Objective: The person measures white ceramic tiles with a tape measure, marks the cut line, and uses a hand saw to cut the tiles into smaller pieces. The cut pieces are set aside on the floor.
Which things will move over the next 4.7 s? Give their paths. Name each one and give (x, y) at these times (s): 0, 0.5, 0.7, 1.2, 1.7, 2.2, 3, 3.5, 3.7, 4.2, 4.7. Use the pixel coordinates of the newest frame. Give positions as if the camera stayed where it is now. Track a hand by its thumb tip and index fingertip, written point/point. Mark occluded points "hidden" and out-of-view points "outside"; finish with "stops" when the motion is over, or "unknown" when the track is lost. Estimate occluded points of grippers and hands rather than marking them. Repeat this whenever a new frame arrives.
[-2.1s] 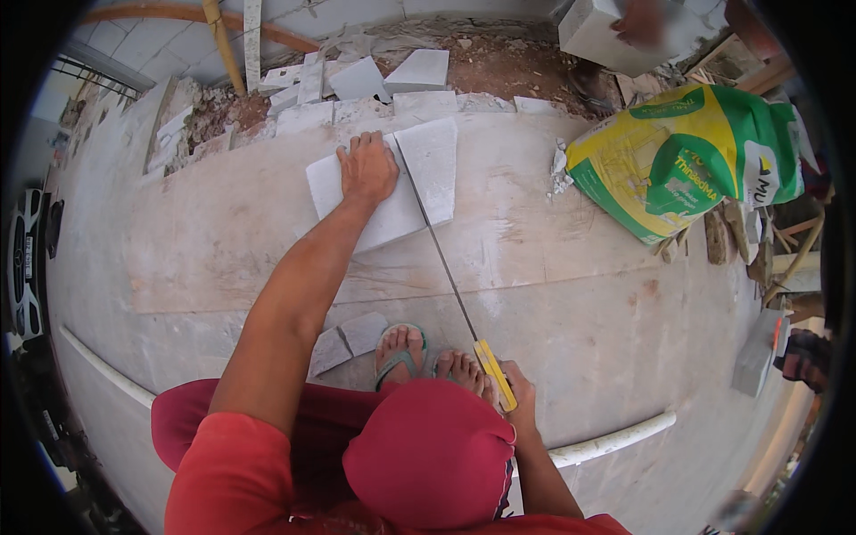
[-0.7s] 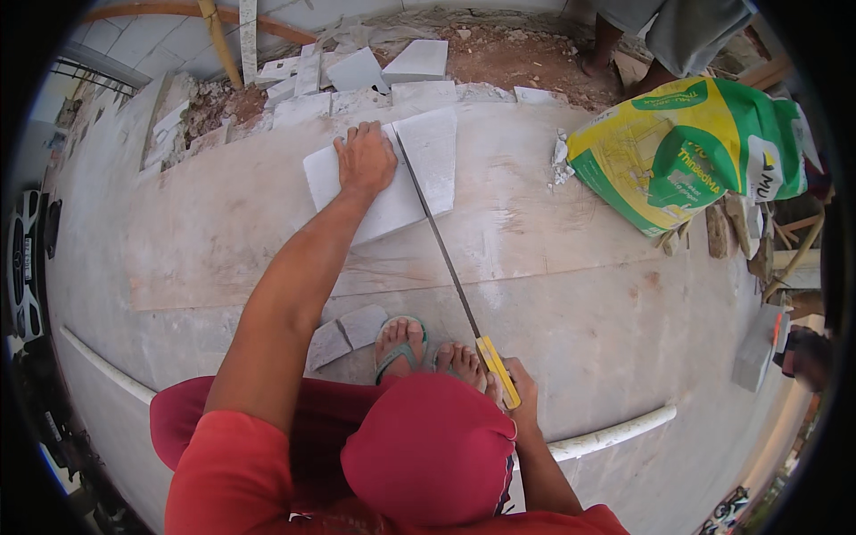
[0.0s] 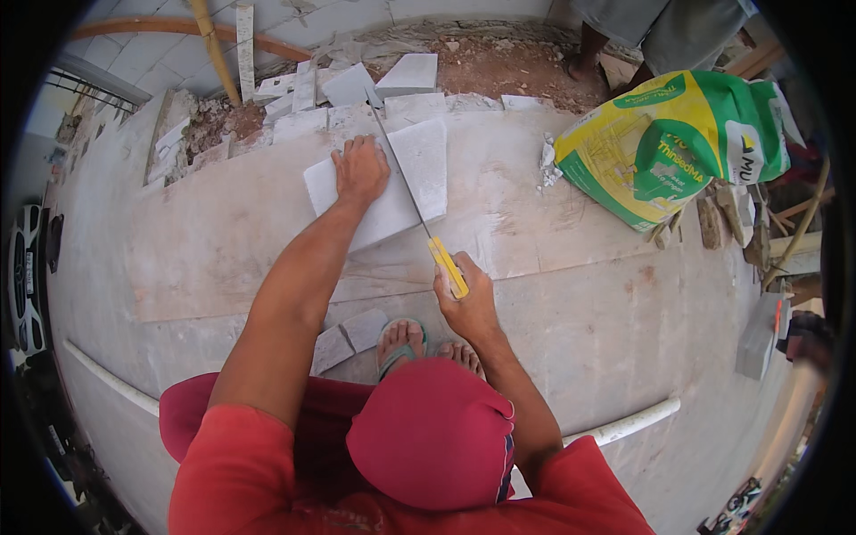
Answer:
hand saw with yellow handle: (419, 214) (420, 210) (456, 294) (457, 297) (454, 295) (454, 290) (437, 253) (444, 264) (440, 251) (436, 242) (436, 239)
right hand: (441, 275)/(451, 274) (440, 267)/(449, 264) (483, 365)/(487, 360) (483, 360)/(487, 356) (485, 364)/(492, 363) (482, 357)/(488, 353) (463, 327)/(469, 322) (470, 341)/(477, 335) (467, 326)/(475, 318) (462, 315)/(470, 309) (463, 310)/(473, 309)

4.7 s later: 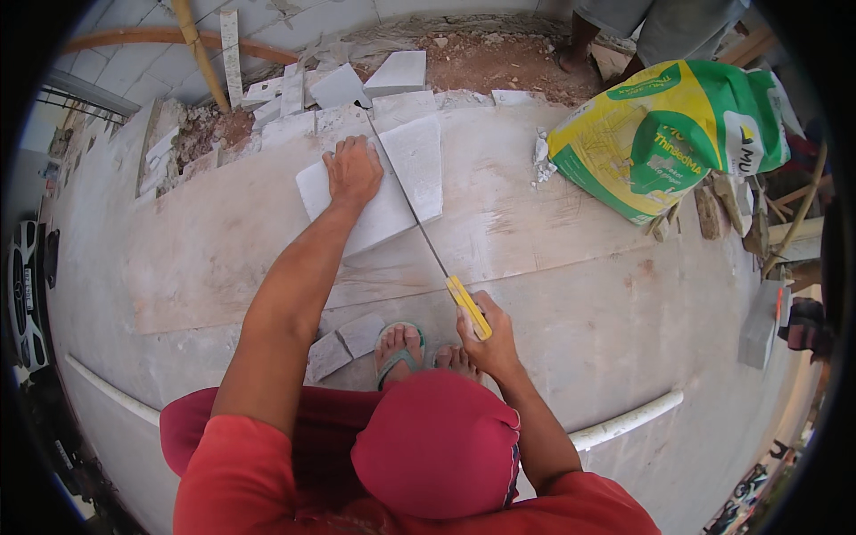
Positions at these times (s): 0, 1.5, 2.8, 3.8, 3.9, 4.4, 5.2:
hand saw with yellow handle: (429, 243) (422, 221) (448, 287) (449, 286) (427, 228) (424, 223) (447, 284)
right hand: (460, 314)/(470, 312) (447, 283)/(454, 279) (482, 357)/(486, 355) (479, 348)/(484, 342) (450, 283)/(459, 286) (449, 285)/(456, 285) (476, 348)/(481, 347)

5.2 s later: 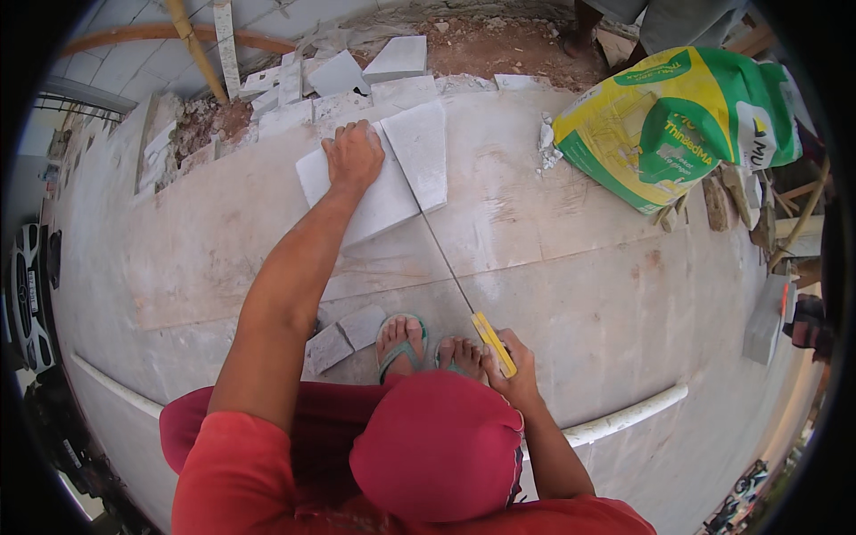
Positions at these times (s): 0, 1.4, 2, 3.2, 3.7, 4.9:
hand saw with yellow handle: (453, 274) (462, 293) (444, 240) (444, 244) stops
right hand: (482, 341)/(487, 340) (490, 361)/(498, 361) (476, 312)/(483, 307) (472, 316)/(478, 312) (477, 327)/(483, 323) (474, 319)/(480, 316)

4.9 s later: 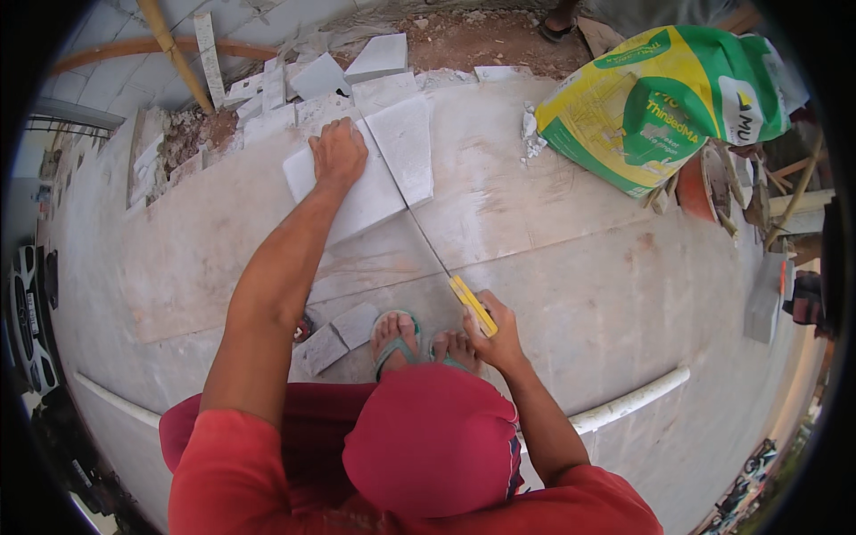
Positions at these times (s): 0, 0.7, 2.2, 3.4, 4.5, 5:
hand saw with yellow handle: (429, 243) (424, 226) (441, 262) (423, 221) (439, 250) (407, 180)
right hand: (465, 312)/(471, 308) (452, 287)/(460, 288) (478, 332)/(482, 329) (452, 275)/(460, 279) (472, 318)/(478, 314) (428, 226)/(440, 232)

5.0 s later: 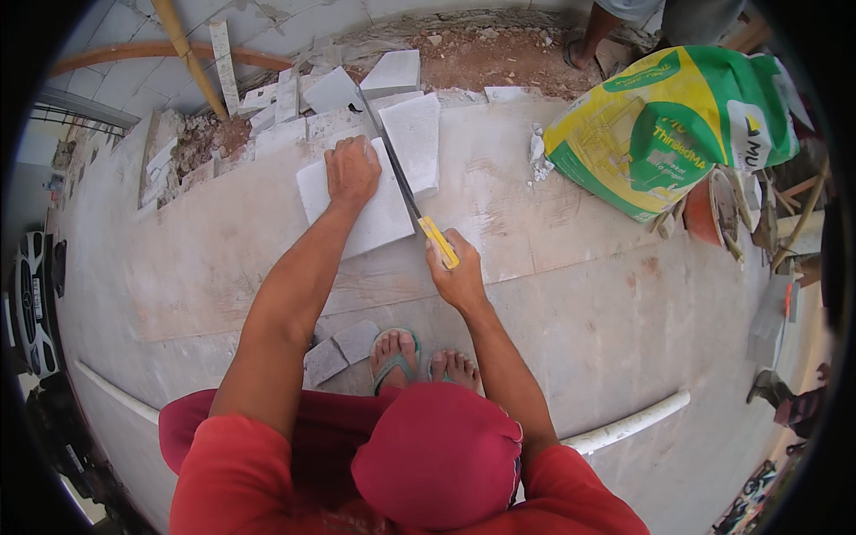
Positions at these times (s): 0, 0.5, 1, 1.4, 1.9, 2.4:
hand saw with yellow handle: (411, 199) (451, 258) (433, 277) (431, 282) (435, 252) (434, 257)
white lightweight concrete block: (358, 201) (359, 206) (358, 226) (360, 238) (367, 245) (368, 251)
left hand: (367, 147)/(363, 149) (377, 185)/(361, 156) (352, 217)/(331, 164) (351, 259)/(328, 213) (357, 272)/(337, 221) (357, 279)/(337, 230)
right hand: (430, 246)/(442, 252) (475, 325)/(481, 323) (457, 360)/(467, 348) (471, 384)/(476, 365) (461, 325)/(463, 313) (463, 331)/(463, 320)

